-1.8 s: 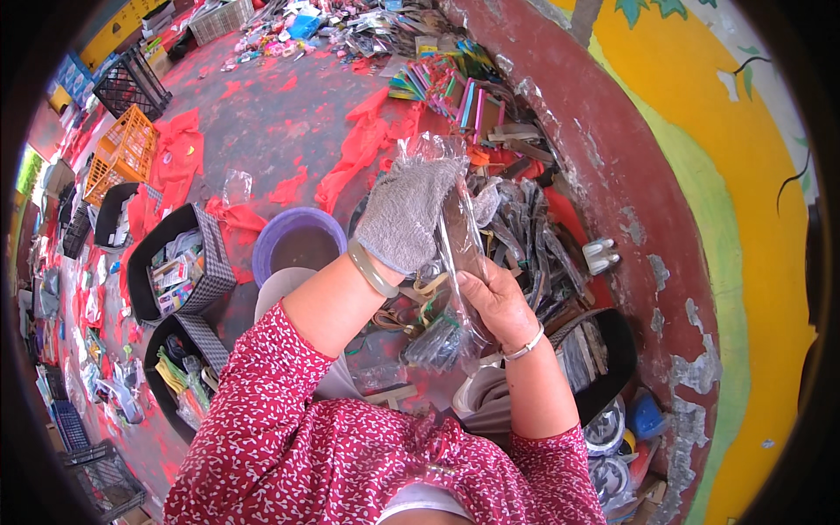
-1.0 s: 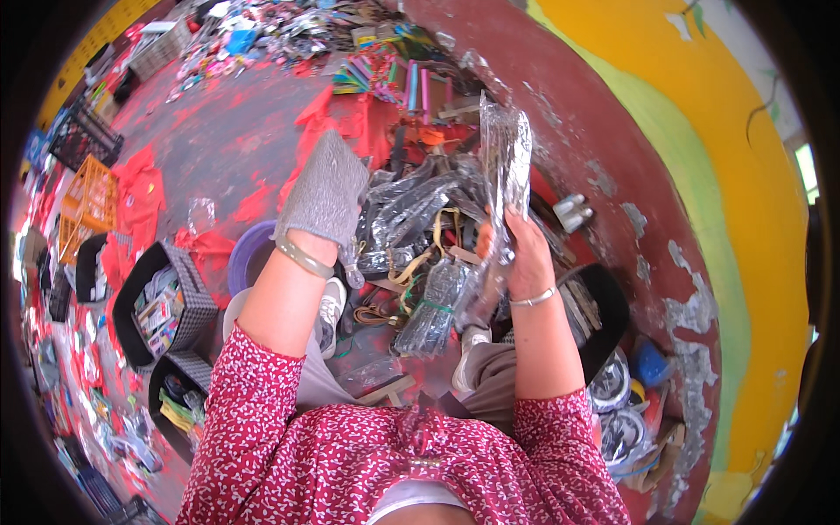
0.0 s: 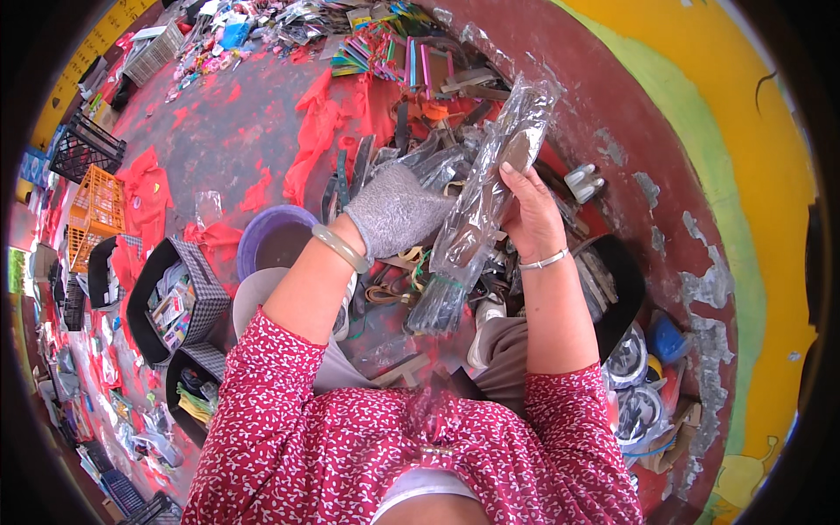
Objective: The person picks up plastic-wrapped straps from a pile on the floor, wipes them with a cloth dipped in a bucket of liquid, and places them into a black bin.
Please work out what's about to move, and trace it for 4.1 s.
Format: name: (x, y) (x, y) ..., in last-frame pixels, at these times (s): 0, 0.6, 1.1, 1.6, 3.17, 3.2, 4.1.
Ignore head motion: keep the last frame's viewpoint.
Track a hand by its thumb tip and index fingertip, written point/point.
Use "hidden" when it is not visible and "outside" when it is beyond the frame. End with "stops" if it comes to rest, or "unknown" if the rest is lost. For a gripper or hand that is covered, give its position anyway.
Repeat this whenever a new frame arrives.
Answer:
grey cloth: (396, 210) (415, 217) (434, 232) (461, 260) (457, 286) (457, 286) (359, 201)
brown strap in clear plastic wrap: (493, 181) (486, 156) (495, 181) (538, 194) (534, 327) (533, 323) hidden
left hand: (447, 208)/(469, 193) (470, 199)/(478, 183) (475, 237)/(483, 225) (498, 266)/(504, 263) (470, 292)/(476, 287) (470, 293)/(477, 288) (410, 219)/(411, 212)
right hand: (506, 167)/(502, 158) (467, 180)/(469, 171) (506, 158)/(491, 162) (546, 164)/(536, 167) (534, 326)/(542, 313) (532, 324)/(539, 312) (577, 286)/(575, 280)

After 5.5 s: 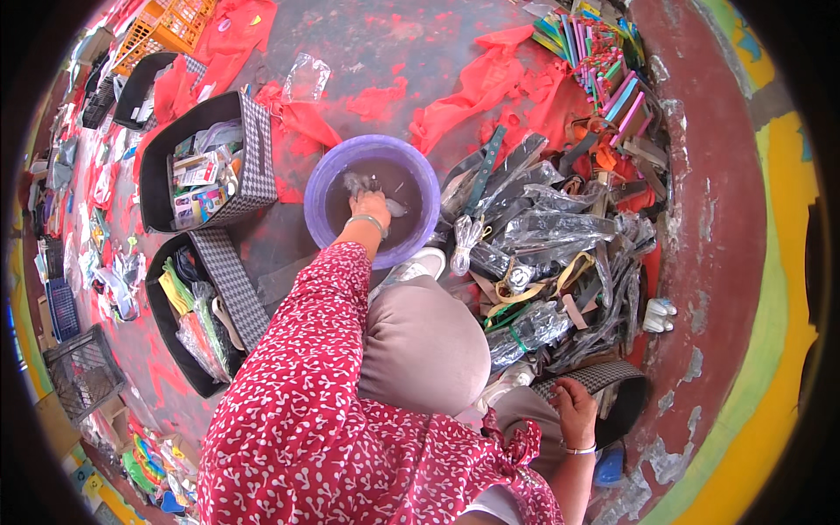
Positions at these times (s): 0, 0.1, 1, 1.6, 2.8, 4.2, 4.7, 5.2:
grey cloth: (371, 194) (376, 202) (350, 202) (346, 197) (343, 197) (334, 196) (334, 207) (336, 205)
left hand: (386, 213)/(376, 195) (375, 202)/(366, 193) (342, 189)/(342, 183) (340, 185)/(339, 181) (331, 166)/(333, 179) (333, 181)/(332, 168) (318, 166)/(325, 191) (323, 169)/(328, 191)
right hand: (560, 390)/(558, 384) (561, 390)/(559, 383) (574, 382)/(571, 374) (572, 373)/(569, 367) (570, 375)/(567, 367) stops

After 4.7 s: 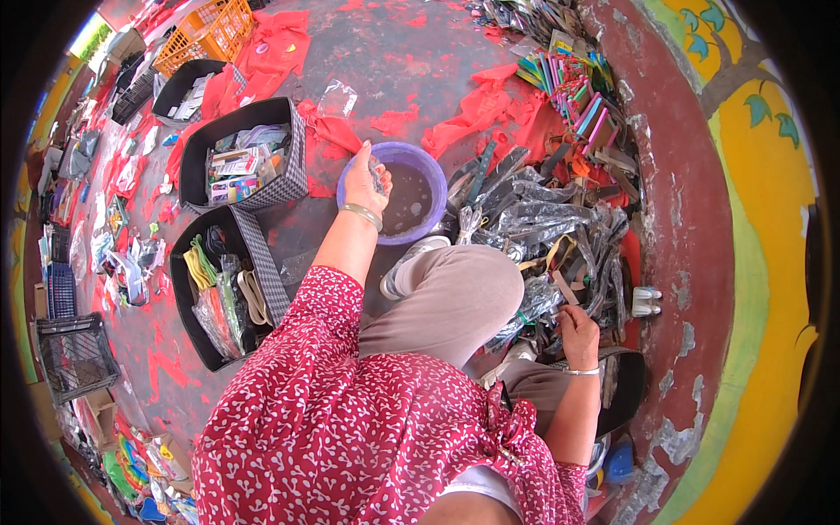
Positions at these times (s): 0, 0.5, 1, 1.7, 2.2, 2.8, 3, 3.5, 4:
grey cloth: (375, 173) (376, 174) (390, 161) (370, 172) (370, 179) (369, 180) (371, 177) (401, 155) (590, 300)
left hand: (368, 142)/(370, 162) (369, 147)/(371, 164) (373, 152)/(380, 147) (366, 148)/(368, 155) (358, 148)/(362, 165) (360, 150)/(360, 166) (356, 143)/(360, 158) (390, 137)/(399, 135) (613, 287)/(616, 282)
right hand: (565, 314)/(562, 309) (565, 313)/(563, 310) (564, 314)/(562, 310) (565, 315)/(563, 311) (565, 315)/(563, 312) (564, 315)/(563, 312) (564, 316)/(563, 312) (569, 331)/(569, 326) (600, 317)/(611, 302)

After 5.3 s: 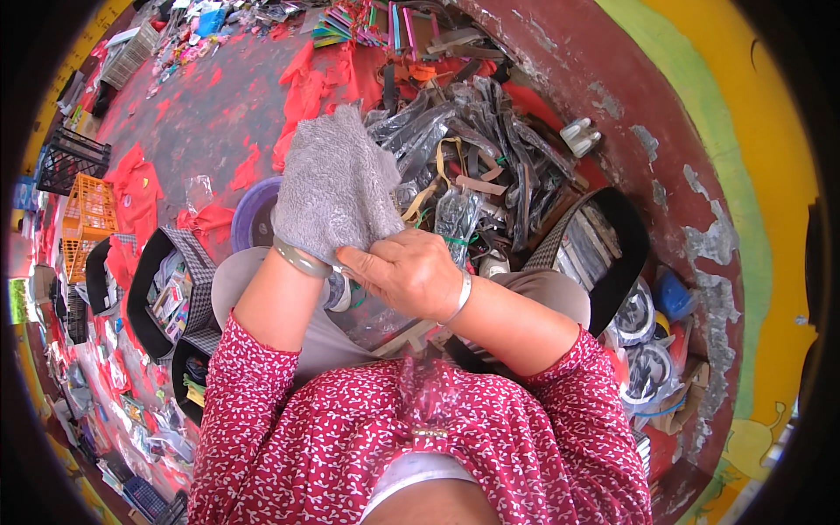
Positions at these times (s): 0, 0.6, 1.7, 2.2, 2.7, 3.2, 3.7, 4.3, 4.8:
grey cloth: (335, 184) (309, 160) (210, 159) (268, 136) (348, 132) (385, 140) (361, 121) (397, 132) (279, 95)
black strap in clear plastic wrap: hidden hidden (389, 216) (405, 220) (487, 208) (445, 66) (388, 77) (375, 77) (363, 140)
left hand: (379, 159)/(366, 138) (330, 136)/(341, 115) (208, 134)/(223, 125) (288, 93)/(305, 89) (351, 92)/(375, 84) (422, 117)/(428, 113) (384, 76)/(421, 61) (406, 116)/(417, 106) (273, 70)/(302, 74)
right hand: (361, 270)/(348, 253) (347, 276)/(318, 248) (410, 209)/(413, 200) (433, 221)/(438, 216) (540, 178)/(541, 167) (545, 129)/(556, 118) (483, 132)/(493, 120) (422, 182)/(427, 162) (423, 215)/(424, 199)

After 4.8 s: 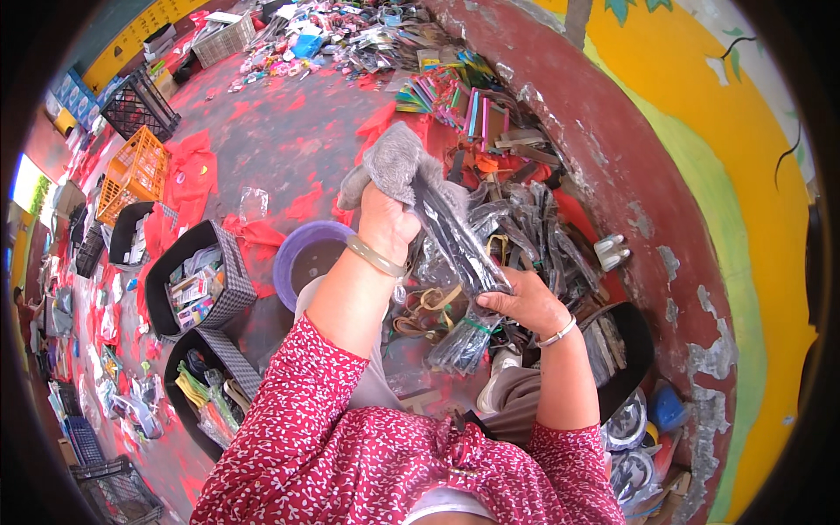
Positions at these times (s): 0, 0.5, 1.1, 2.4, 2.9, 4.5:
grey cloth: (398, 164) (375, 155) (467, 224) (393, 154) (440, 184) (515, 303)
black strap in clear plastic wrap: (449, 226) (438, 218) (457, 182) (450, 217) (460, 209) (565, 270)
left hand: (400, 141)/(421, 154) (380, 133)/(400, 138) (476, 214)/(491, 209) (397, 145)/(412, 146) (454, 181)/(470, 178) (528, 312)/(537, 308)
right hand: (478, 301)/(480, 287) (474, 288)/(469, 277) (483, 264)/(478, 254) (490, 282)/(486, 279) (483, 276)/(478, 268) (620, 230)/(604, 227)

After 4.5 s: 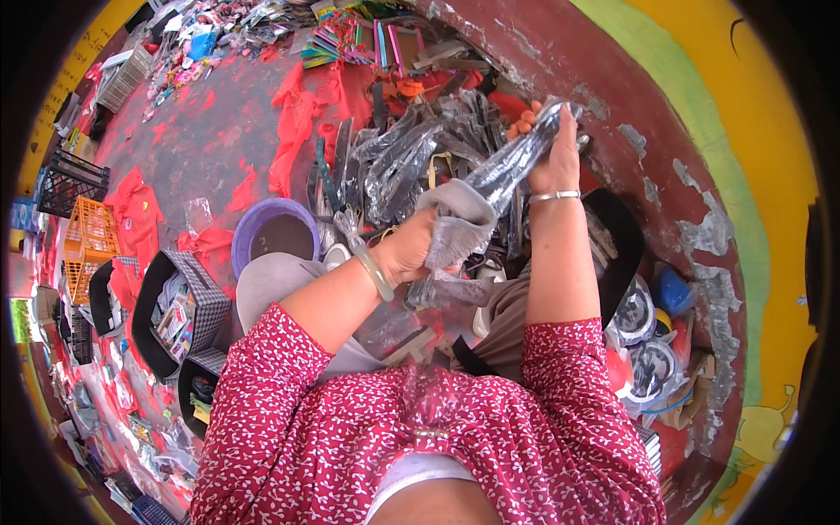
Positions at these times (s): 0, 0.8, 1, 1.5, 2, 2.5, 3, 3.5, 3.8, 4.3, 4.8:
grey cloth: (457, 220) (413, 190) (429, 191) (429, 183) (429, 178) (436, 182) (427, 177) (407, 162) (388, 150) (372, 135) (430, 160)
black strap in clear plastic wrap: (505, 168) (517, 147) (514, 146) (493, 146) (491, 152) (499, 152) (530, 142) (489, 134) (481, 135) (510, 141) (464, 137)
left hand: (473, 227)/(485, 219) (439, 169)/(471, 172) (455, 171)/(476, 168) (439, 157)/(457, 146) (446, 169)/(458, 148) (455, 183)/(462, 157) (439, 166)/(456, 158) (417, 146)/(420, 133) (389, 132)/(397, 120) (375, 121)/(395, 117) (417, 142)/(436, 127)
right hand: (560, 109)/(540, 111) (534, 106)/(529, 112) (516, 112)/(516, 120) (490, 124)/(487, 123) (501, 123)/(490, 121) (516, 120)/(502, 119) (559, 117)/(542, 109) (511, 117)/(497, 112) (511, 119)/(495, 114) (530, 114)/(517, 113) (469, 124)/(453, 127)

